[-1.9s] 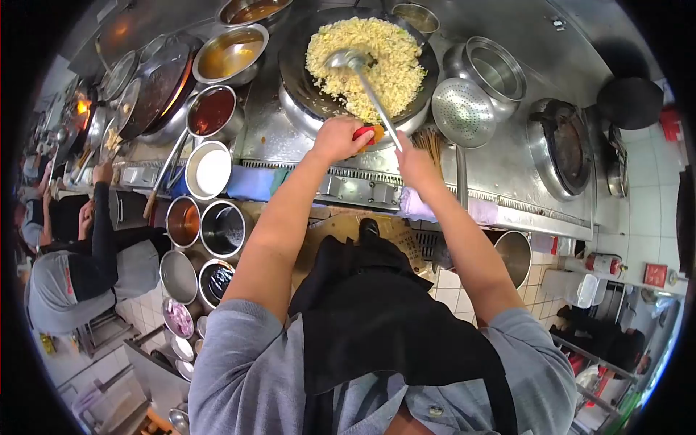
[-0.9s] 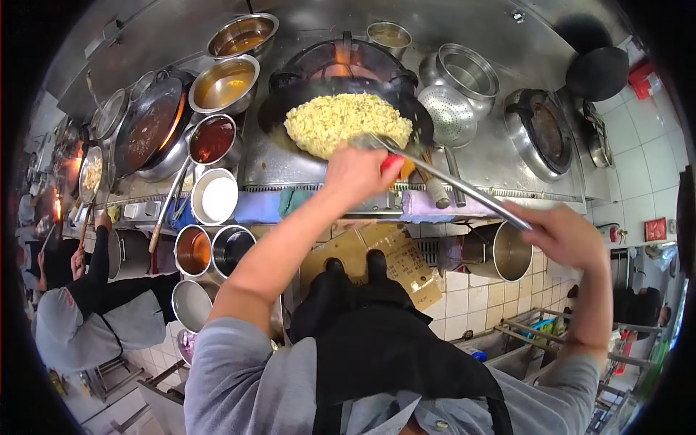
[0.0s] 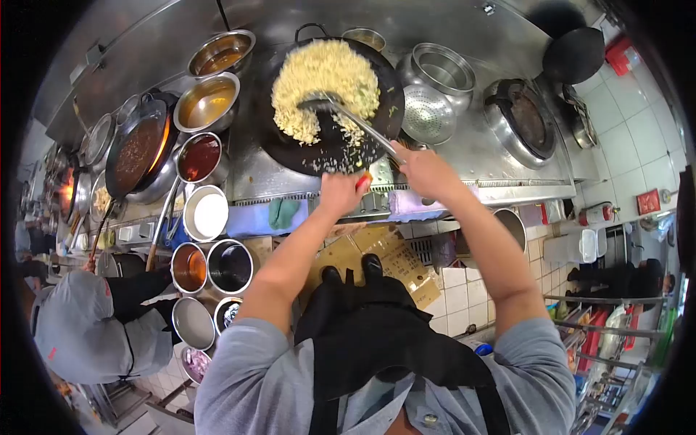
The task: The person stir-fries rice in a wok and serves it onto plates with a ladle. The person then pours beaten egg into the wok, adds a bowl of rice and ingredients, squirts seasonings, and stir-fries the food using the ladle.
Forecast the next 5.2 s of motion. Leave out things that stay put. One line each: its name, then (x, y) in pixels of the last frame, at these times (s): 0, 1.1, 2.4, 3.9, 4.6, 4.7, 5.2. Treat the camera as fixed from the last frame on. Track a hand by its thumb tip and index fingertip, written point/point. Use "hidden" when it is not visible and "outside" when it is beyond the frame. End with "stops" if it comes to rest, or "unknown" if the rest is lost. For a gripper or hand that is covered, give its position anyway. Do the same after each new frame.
black wok with fried rice: (328, 107) (324, 90) (324, 121) (329, 92) (330, 118) (328, 106) (325, 124)
long steel ladle with wooden handle: (359, 123) (364, 97) (409, 170) (361, 99) (415, 154) (378, 135) (417, 164)
red and orange cloth: (363, 182) (346, 148) (367, 180) (353, 147) (375, 143) (368, 158) (371, 175)
left hand: (370, 182)/(358, 187) (350, 147)/(337, 153) (374, 179)/(356, 186) (356, 144)/(343, 150) (380, 141)/(364, 148) (373, 159)/(361, 164) (376, 167)/(360, 178)
right hand: (405, 169)/(394, 142) (390, 129)/(389, 121) (490, 212)/(466, 179) (384, 133)/(382, 123) (497, 193)/(469, 165) (436, 170)/(414, 146) (509, 209)/(483, 182)

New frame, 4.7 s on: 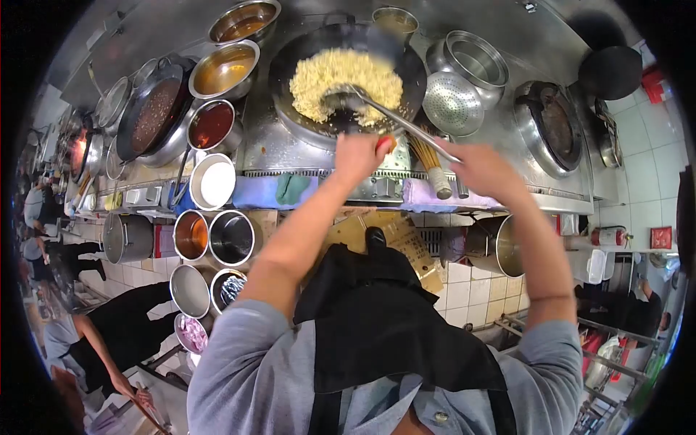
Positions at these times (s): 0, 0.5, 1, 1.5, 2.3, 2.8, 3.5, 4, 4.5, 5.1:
black wok with fried rice: (348, 83) (342, 102) (341, 80) (348, 67) stops
long steel ladle with wooden handle: (398, 120) (436, 158) (383, 110) (380, 34) (400, 7) (369, 22) (410, 20) (364, 28) (371, 28) (381, 28)
red and orange cloth: (385, 142) (385, 161) (376, 144) (370, 128) (367, 129) (365, 129) (361, 131) stops
left hand: (391, 144)/(378, 147) (391, 154)/(374, 163) (383, 148)/(369, 150) (374, 131)/(360, 128) (373, 129)/(358, 129) (371, 129)/(354, 130) stops
right hand: (456, 166)/(435, 137) (528, 224)/(504, 189) (412, 150)/(407, 127) outside outside outside outside outside unknown

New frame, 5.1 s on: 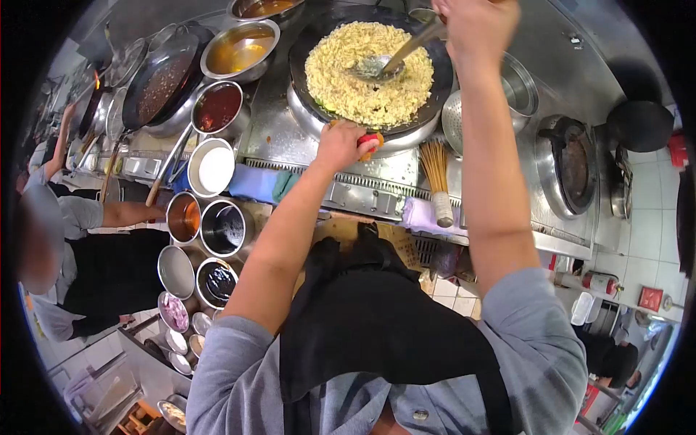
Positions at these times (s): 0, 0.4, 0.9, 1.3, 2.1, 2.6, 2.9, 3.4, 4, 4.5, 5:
black wok with fried rice: (371, 70) (370, 70) (372, 72) (371, 71) (374, 70) (372, 70) (372, 70) (369, 69) (370, 72) (357, 110) (363, 86)
long steel ladle with wooden handle: (413, 45) (395, 126) (407, 115) (454, 40) (531, 105) (535, 54) (524, 74) (370, 84) (372, 107) (434, 229) (387, 151)
red and orange cloth: (369, 142) (367, 142) (370, 144) (372, 144) (371, 144) (371, 143) (372, 143) (370, 146) (370, 146) (380, 198) (377, 185)
left hand: (376, 143)/(361, 138) (372, 147)/(365, 133) (368, 140)/(364, 134) (375, 146)/(363, 139) (376, 146)/(364, 141) (375, 145)/(361, 143) (373, 143)/(362, 139) (371, 143)/(361, 138) (372, 143)/(365, 141) (382, 186)/(366, 186) (382, 189)/(368, 189)
right hand: outside/(453, 4) (406, 200)/(409, 174) (425, 183)/(430, 156) (454, 79)/(461, 65) (510, 129)/(520, 120) (535, 54)/(537, 56) (510, 100)/(520, 94) (382, 112)/(382, 113) (396, 152)/(400, 141) (509, 314)/(505, 269) (425, 234)/(428, 197)

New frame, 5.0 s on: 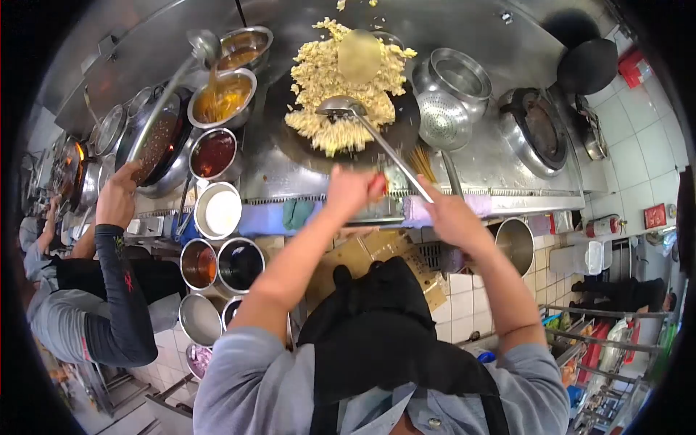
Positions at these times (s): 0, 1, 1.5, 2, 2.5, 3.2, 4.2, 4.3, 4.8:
black wok with fried rice: (341, 109) (344, 99) (344, 92) stops
long steel ladle with wooden handle: (383, 144) (401, 166) (403, 174) stops
red and orange cloth: (377, 185) (366, 152) (350, 155) stops
left hand: (383, 186)/(371, 191) (367, 153)/(358, 151) (352, 301)/(348, 301) (377, 346)/(371, 346) (390, 346)/(383, 333) (359, 365)/(355, 360) (356, 369)/(350, 365) stops
right hand: (432, 206)/(424, 176) (431, 221)/(432, 199) (426, 211)/(426, 193) (443, 320)/(443, 323) (442, 317)/(439, 316) (448, 347)/(446, 344) (441, 345)/(439, 342) (440, 347)/(437, 343) (435, 346)/(432, 344)

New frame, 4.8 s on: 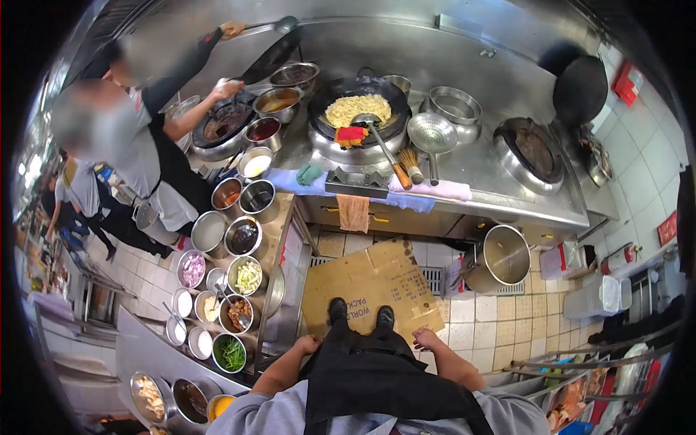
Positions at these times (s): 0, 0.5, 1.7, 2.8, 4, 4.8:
long steel ladle with wooden handle: (385, 149) (385, 149) (352, 115) (362, 119) (370, 114) (376, 115)
left hand: (322, 342)/(318, 342) (340, 278)/(331, 285) (359, 134)/(352, 136) (360, 133)/(354, 137) (368, 134)/(359, 138) (360, 134)/(354, 137)
right hand: (412, 334)/(410, 335) (420, 265)/(419, 273) (371, 136)/(372, 133) (384, 143)/(385, 134) (400, 136)/(390, 123) (390, 142)/(391, 135)

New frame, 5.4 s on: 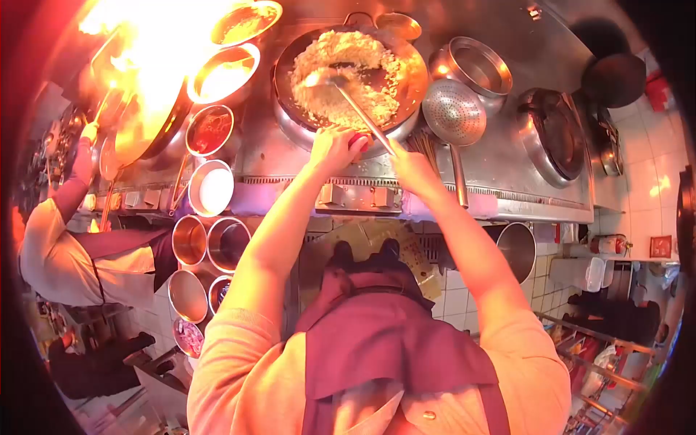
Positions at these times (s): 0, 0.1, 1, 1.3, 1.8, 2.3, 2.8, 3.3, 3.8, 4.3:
long steel ladle with wooden handle: (361, 113) (384, 126) (398, 139) (392, 132) (379, 111) (410, 7) (381, 36) (377, 112) (378, 111) (395, 112)
red and orange cloth: (360, 141) (363, 140) (375, 154) (381, 149) (368, 137) (363, 141) (363, 138) (361, 169) (356, 200) (356, 200)
green cloth: (287, 195) (287, 195) (287, 195) (287, 195) (287, 195) (287, 195) (287, 195) (287, 195) (305, 179) (326, 160)
left hand: (365, 140)/(354, 140) (367, 142)/(356, 140) (383, 161)/(369, 164) (390, 152)/(374, 156) (375, 141)/(362, 139) (369, 141)/(356, 140) (369, 137)/(355, 136) (368, 188)/(368, 178) (323, 197)/(311, 170) (322, 144)/(329, 152)
right hand: (393, 154)/(392, 138) (420, 170)/(417, 147) (456, 204)/(441, 167) (452, 184)/(434, 154) (436, 125)/(404, 116) outside outside (400, 169)/(402, 144) (392, 130)/(385, 132) (416, 166)/(419, 142)

